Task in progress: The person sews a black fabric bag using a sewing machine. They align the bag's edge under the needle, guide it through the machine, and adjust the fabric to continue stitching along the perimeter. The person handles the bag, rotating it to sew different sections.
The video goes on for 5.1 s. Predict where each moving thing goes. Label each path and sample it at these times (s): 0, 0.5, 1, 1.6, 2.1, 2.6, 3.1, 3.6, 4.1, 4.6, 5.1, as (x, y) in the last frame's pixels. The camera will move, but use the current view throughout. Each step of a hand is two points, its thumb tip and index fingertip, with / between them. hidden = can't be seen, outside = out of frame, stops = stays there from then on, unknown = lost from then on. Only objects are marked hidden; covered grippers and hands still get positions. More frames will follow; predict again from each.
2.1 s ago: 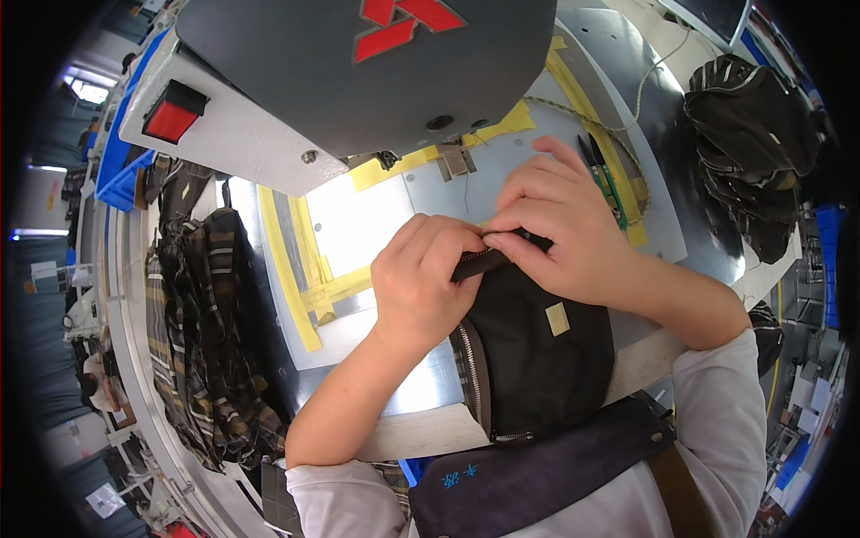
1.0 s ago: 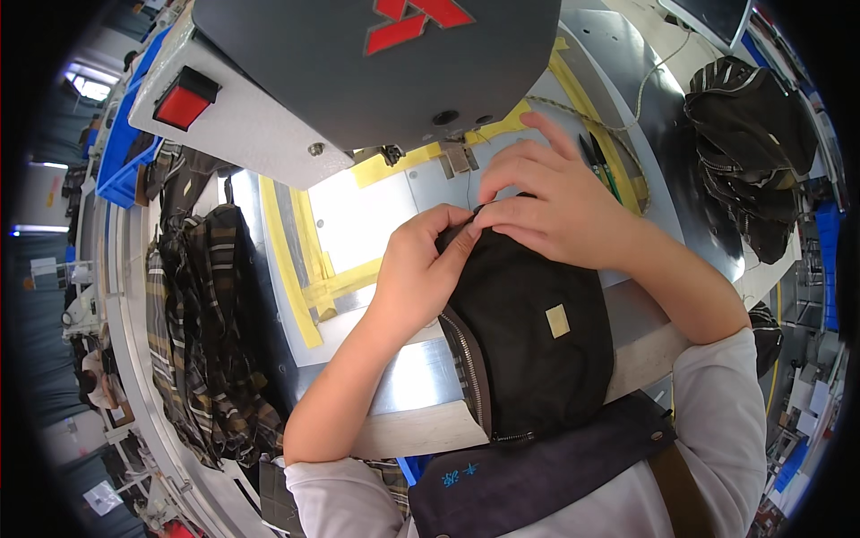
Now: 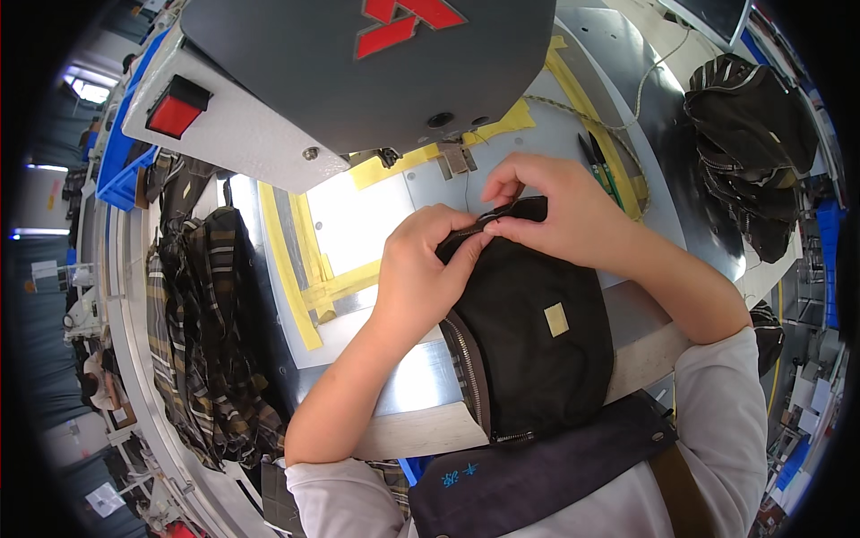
black zippered fabric bag: (529, 328) (533, 337) (531, 338) (525, 331) (523, 332) (524, 328) (523, 328) (521, 323) (519, 301) (527, 276) (523, 273)
left hand: (478, 237)/(469, 226) (471, 252)/(466, 249) (484, 254)/(480, 239) (493, 258)/(470, 252) (492, 258)/(471, 251) (482, 261)/(472, 253) (483, 256)/(473, 249) (475, 240)/(463, 239) (440, 192)/(434, 190) (444, 165)/(440, 167) (439, 161)/(434, 158)
right hand: (498, 231)/(505, 211) (513, 261)/(517, 264) (513, 261)/(509, 261) (496, 240)/(500, 222) (498, 246)/(504, 232) (502, 240)/(507, 232) (500, 240)/(506, 232) (494, 228)/(499, 222) (476, 179)/(486, 168) (486, 158)/(491, 153) (483, 149)/(486, 144)

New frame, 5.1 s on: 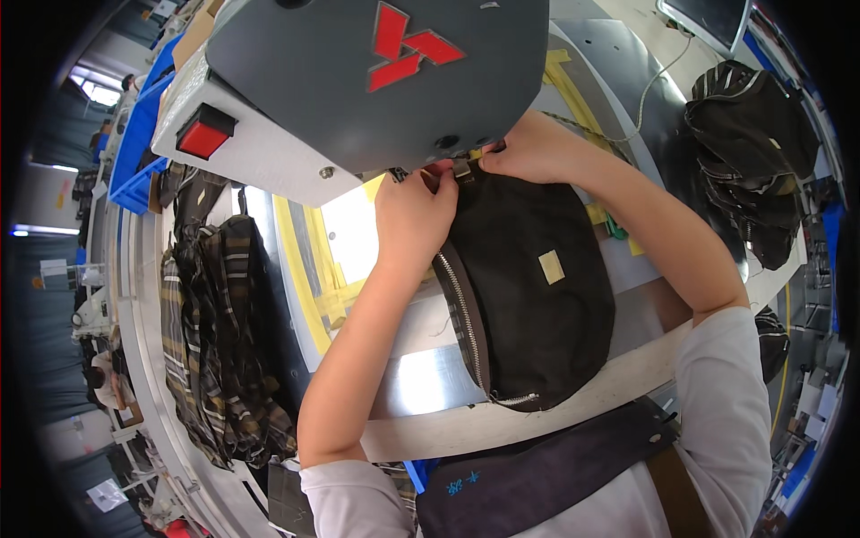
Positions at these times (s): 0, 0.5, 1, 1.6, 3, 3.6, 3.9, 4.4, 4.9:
left hand: (445, 175)/(441, 172) (432, 202)/(457, 182) (433, 211)/(459, 190) (474, 224)/(471, 182) (465, 233)/(463, 189) (471, 232)/(465, 187) (466, 235)/(465, 192) (466, 230)/(463, 189) (464, 228)/(460, 186)
right hand: (487, 163)/(491, 158) (483, 164)/(483, 156) (484, 166)/(488, 158) (473, 163)/(482, 152) (501, 194)/(493, 177) (504, 198)/(500, 186) (503, 198)/(500, 187) (503, 195)/(500, 184) (500, 186)/(497, 176)

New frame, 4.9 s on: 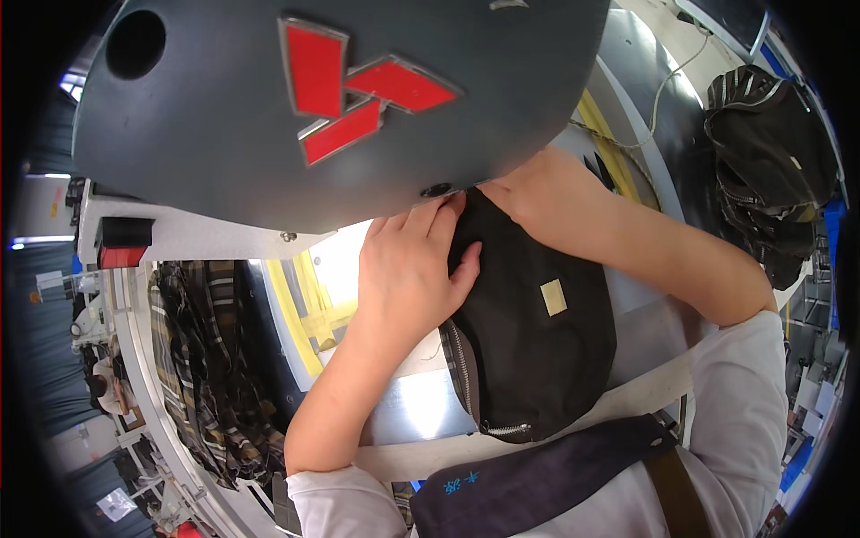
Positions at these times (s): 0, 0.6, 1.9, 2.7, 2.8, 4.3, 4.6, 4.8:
black zippered fabric bag: (531, 316) (530, 309) (527, 321) (527, 310) (527, 310) (524, 389) stops
green thread snips: (602, 174) (602, 174) (602, 174) (602, 174) (602, 174) (633, 267) (516, 247) (497, 242)
left hand: (461, 249)/(456, 204) (461, 242)/(455, 191) (462, 252)/(453, 209) (459, 241)/(451, 195) (459, 240)/(451, 194) (480, 317)/(483, 291) (480, 315)/(480, 296) (480, 316)/(481, 299)
right hand: (500, 202)/(497, 189) (504, 192)/(498, 181) (508, 207)/(497, 188) (504, 192)/(492, 173) (505, 193)/(493, 174) (643, 284)/(638, 260) (535, 259)/(539, 234) (508, 254)/(518, 231)

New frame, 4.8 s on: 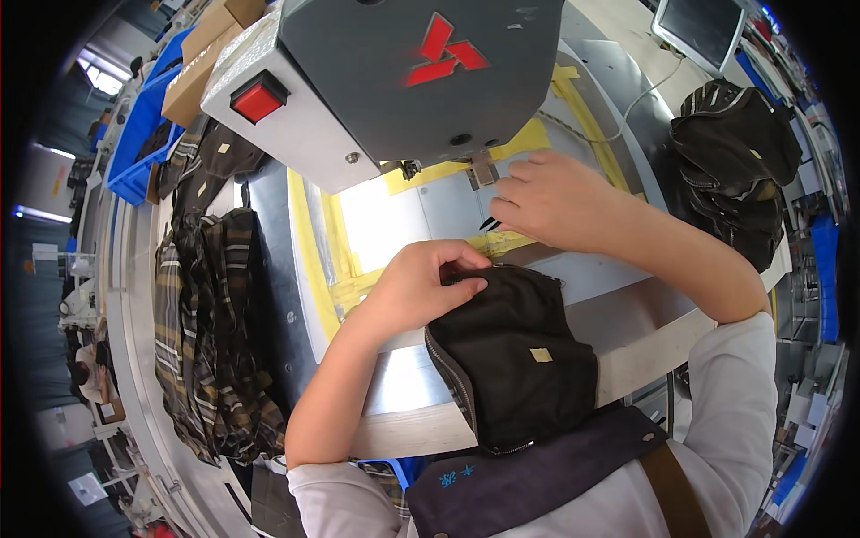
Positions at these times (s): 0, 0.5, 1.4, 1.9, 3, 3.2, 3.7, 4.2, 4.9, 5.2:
black zippered fabric bag: (512, 355) (522, 339) (529, 342) (528, 347) hidden hidden hidden hidden hidden hidden
green thread snips: (494, 222) (530, 189) (530, 189) (530, 189) (530, 189) (530, 189) (550, 172) (619, 174) stops
black bag with plaid lining: hidden hidden hidden hidden (191, 328) (191, 328) (190, 327) (137, 330) (487, 310) (504, 341)
left hand: (479, 287)/(480, 273) (475, 259)/(469, 239) (475, 273)/(474, 262) (475, 277)/(479, 262) (495, 275)/(501, 243) (495, 311)/(501, 286) (190, 315)/(189, 317) (97, 346)/(104, 342) (388, 277)/(356, 246) (487, 247)/(472, 229)
right hand: (504, 232)/(512, 212) (511, 238)/(512, 224) (521, 289)/(521, 284) (522, 295)/(524, 287) (810, 180)/(819, 173) (635, 191)/(618, 166) (593, 177)/(581, 158) (642, 217)/(631, 187) (509, 220)/(509, 228) (489, 263)/(504, 260)

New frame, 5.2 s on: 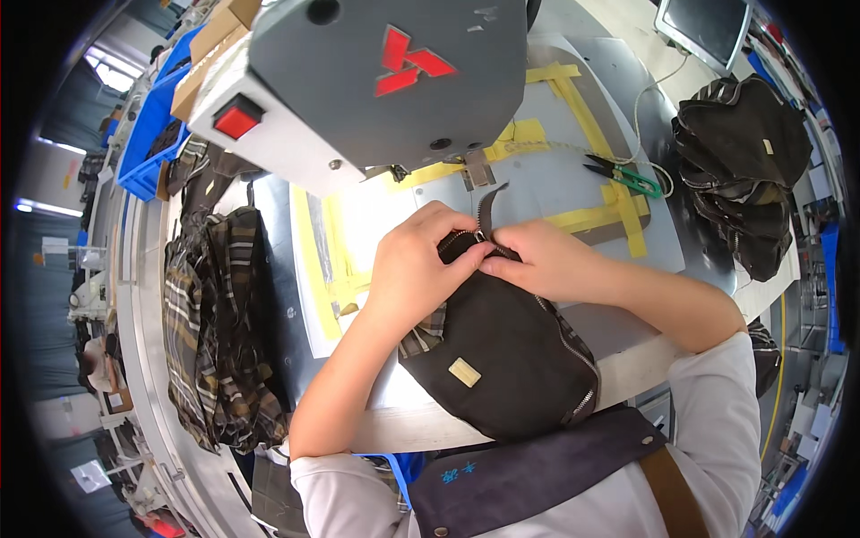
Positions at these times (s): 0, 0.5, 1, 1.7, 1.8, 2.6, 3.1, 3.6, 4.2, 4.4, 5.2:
black bag with plaid lining: (497, 343) (512, 329) (481, 331) (472, 334) (470, 332) (468, 344) (472, 339) (471, 338) (481, 338) stops
left hand: (483, 249)/(468, 230) (486, 248)/(462, 223) (463, 238)/(464, 216) (455, 246)/(463, 232) (452, 242)/(462, 229) (470, 271)/(469, 255) (474, 254)/(478, 246) (475, 254)/(470, 244) (470, 244)/(458, 231) (469, 243)/(461, 227) (480, 256)/(468, 247)
right hand: (484, 264)/(502, 262) (494, 228)/(483, 224) (490, 231)/(496, 220) (493, 232)/(494, 221) (493, 234)/(492, 223) (496, 264)/(497, 254) (494, 242)/(499, 238) (489, 236)/(492, 232) (510, 250)/(486, 232) (516, 250)/(488, 238) (495, 236)/(500, 239)

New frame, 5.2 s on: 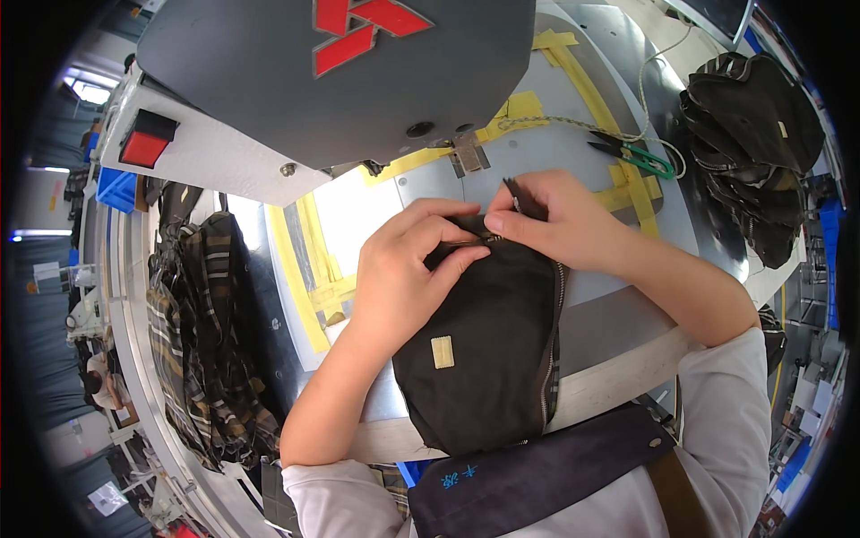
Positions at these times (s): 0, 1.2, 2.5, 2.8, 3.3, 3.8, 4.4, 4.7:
left hand: (474, 251)/(460, 242) (465, 238)/(455, 228) (470, 240)/(459, 231) (464, 250)/(473, 251) (474, 249)/(464, 240) (471, 242)/(463, 228) stops

